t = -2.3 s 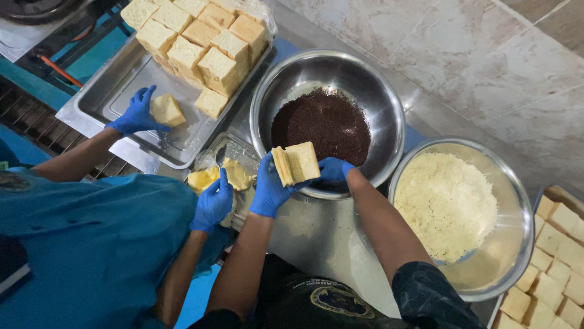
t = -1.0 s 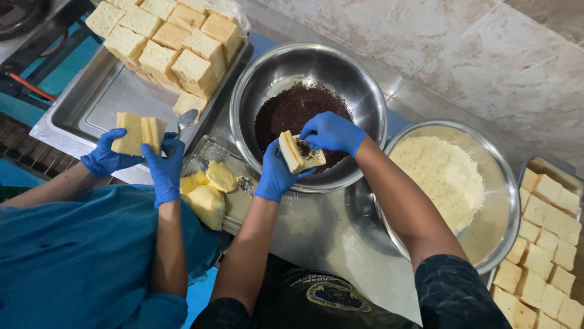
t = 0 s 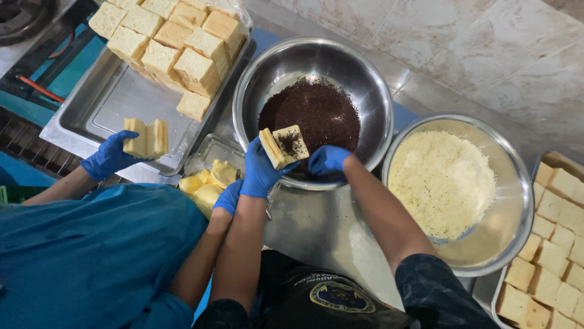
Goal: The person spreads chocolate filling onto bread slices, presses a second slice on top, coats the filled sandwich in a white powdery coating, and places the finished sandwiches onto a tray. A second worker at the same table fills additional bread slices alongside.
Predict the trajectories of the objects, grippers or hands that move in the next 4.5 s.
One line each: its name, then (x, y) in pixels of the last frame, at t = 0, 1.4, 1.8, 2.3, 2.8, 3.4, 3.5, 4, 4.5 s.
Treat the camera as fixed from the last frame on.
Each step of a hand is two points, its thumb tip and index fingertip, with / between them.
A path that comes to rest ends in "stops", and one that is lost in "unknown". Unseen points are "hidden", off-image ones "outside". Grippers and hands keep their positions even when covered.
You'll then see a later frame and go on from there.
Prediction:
split bread sandwich: (284, 146) (288, 144) (320, 148) (351, 171) (408, 192) (435, 198) (435, 198) (443, 202) (448, 202)
small metal cheese spoon: hidden hidden hidden hidden hidden (452, 205) (451, 201) (469, 193) (464, 205)
left hand: (261, 136)/(278, 130) (280, 140)/(288, 130) (313, 145)/(316, 137) (328, 156)/(350, 152) (400, 193)/(395, 168) (420, 177)/(435, 180) (420, 178)/(436, 181) (427, 178)/(442, 184) (436, 181)/(451, 185)
right hand: (308, 174)/(303, 171) (408, 156)/(405, 144) (398, 218)/(394, 201) (401, 214)/(395, 209) (427, 211)/(425, 202) (456, 209)/(450, 199) (455, 207)/(451, 199) (462, 198)/(459, 189) (460, 212)/(460, 198)

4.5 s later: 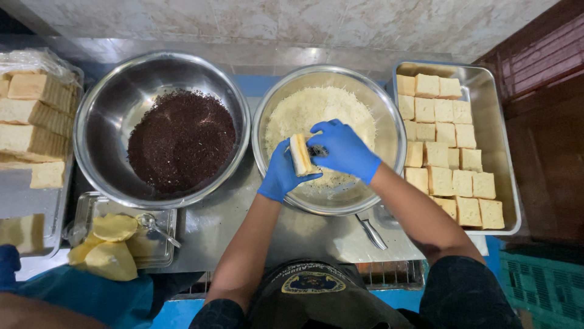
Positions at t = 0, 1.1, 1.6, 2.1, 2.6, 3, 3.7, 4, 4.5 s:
split bread sandwich: (306, 154) (310, 161) (324, 168) (434, 163) (459, 154) stops
split bread sandwich: (22, 234) (22, 234) (22, 234) (22, 234) (22, 234) (22, 234) (22, 234) (64, 202) (106, 201)
left hand: (291, 140)/(309, 137) (288, 147)/(305, 143) (315, 156)/(312, 148) (369, 158)/(365, 147) (328, 162)/(322, 154) (294, 160)/(296, 150) (88, 232)/(96, 210) (61, 276)/(52, 271) (37, 292)/(38, 286)
right hand: (316, 159)/(311, 147) (344, 157)/(334, 145) (341, 167)/(339, 152) (443, 169)/(445, 160) (461, 152)/(456, 148) (458, 152)/(461, 140) (309, 152)/(307, 145) (294, 160)/(293, 155) (187, 153)/(187, 145)

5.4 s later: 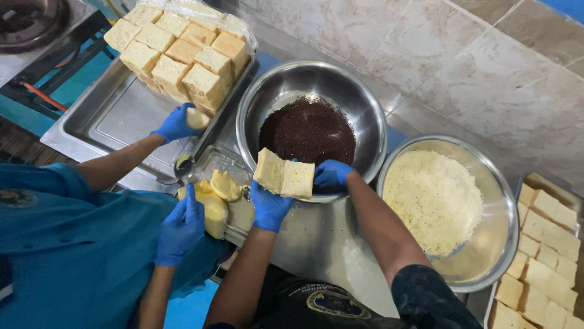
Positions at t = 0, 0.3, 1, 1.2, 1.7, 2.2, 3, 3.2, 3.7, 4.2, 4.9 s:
split bread sandwich: (284, 175) (292, 164) (306, 158) (306, 157) (303, 154) (307, 154) (288, 148) (287, 150) (289, 150) (297, 147) (285, 147)
left hand: (194, 207)/(195, 190) (208, 194)/(204, 177) (286, 156)/(300, 143) (285, 155)/(299, 142) (284, 151)/(295, 140) (288, 151)/(296, 138) (260, 149)/(275, 132) (260, 151)/(271, 135) (275, 151)/(276, 136) (300, 151)/(287, 134) (285, 149)/(278, 136)
right hand: (313, 185)/(311, 181) (328, 155)/(323, 152) (321, 153)/(317, 146) (321, 156)/(314, 149) (325, 155)/(320, 151) (325, 146)/(320, 142) (410, 194)/(410, 185) (375, 185)/(374, 176) (303, 183)/(300, 180) (315, 150)/(312, 143) (370, 159)/(372, 144)

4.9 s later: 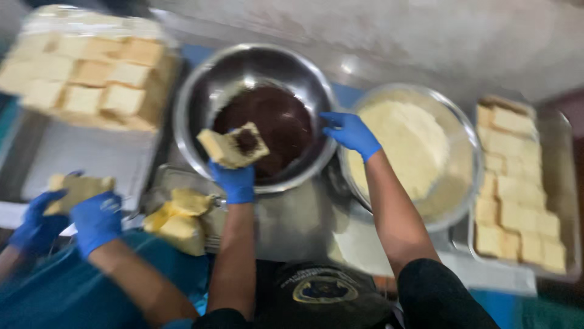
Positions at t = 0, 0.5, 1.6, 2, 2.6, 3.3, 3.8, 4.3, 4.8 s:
split bread sandwich: (234, 146) (266, 144) (353, 160) (378, 162) (382, 163) (364, 157) (363, 155) (373, 159) (373, 159)
left hand: (237, 146)/(226, 135) (245, 150)/(258, 130) (334, 157)/(346, 144) (362, 157)/(371, 146) (379, 168)/(372, 149) (344, 155)/(355, 143) (344, 154)/(353, 141) (356, 156)/(365, 143) (353, 157)/(364, 146)
right hand: (325, 130)/(323, 114) (379, 194)/(372, 178) (408, 181)/(403, 174) (404, 169)/(400, 161) (406, 159)/(402, 154) (392, 194)/(386, 184) (385, 201)/(381, 197) (403, 169)/(400, 164) (416, 171)/(418, 152)

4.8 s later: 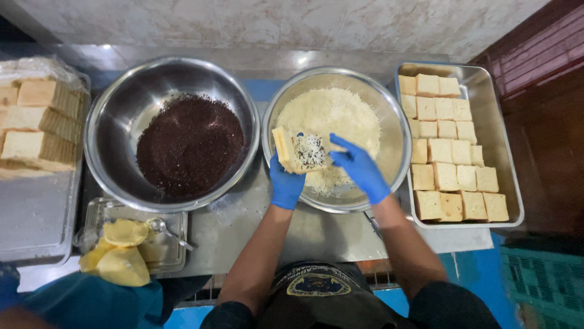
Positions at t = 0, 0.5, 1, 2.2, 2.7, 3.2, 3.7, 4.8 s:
split bread sandwich: (299, 151) (326, 161) (369, 168) (474, 155) (482, 154) stops
split bread sandwich: (19, 240) (19, 240) (19, 240) (19, 240) (19, 240) (19, 240) (80, 230) (80, 225)
left hand: (277, 153)/(287, 140) (309, 157)/(317, 141) (371, 179)/(370, 144) (383, 167)/(368, 132) (170, 214)/(166, 190) (72, 257)/(69, 226) (133, 221)/(137, 199) (141, 210)/(148, 188)
right hand: (331, 155)/(332, 135) (350, 164)/(347, 151) (389, 167)/(376, 157) (485, 151)/(478, 151) (490, 129)/(500, 121) (326, 167)/(323, 155) (196, 189)/(188, 178) (198, 162)/(198, 152)

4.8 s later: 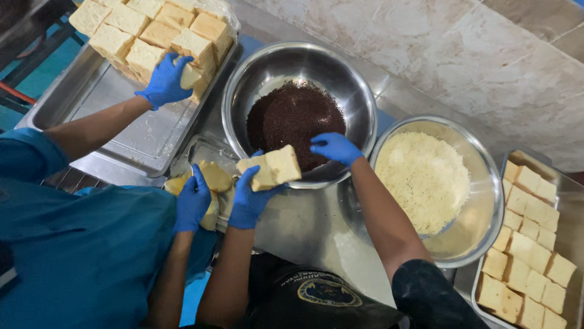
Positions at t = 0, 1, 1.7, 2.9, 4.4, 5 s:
split bread sandwich: (270, 167) (278, 150) (293, 151) (287, 149) stops
left hand: (255, 168)/(262, 151) (274, 150)/(269, 138) (287, 145)/(288, 137) (280, 140)/(286, 135) (277, 138)/(279, 134) (281, 139)/(280, 133)
right hand: (309, 149)/(309, 140) (313, 152)/(309, 150) (300, 139)/(294, 132) (304, 140)/(293, 137) (298, 150)/(289, 146) (304, 137)/(297, 134)

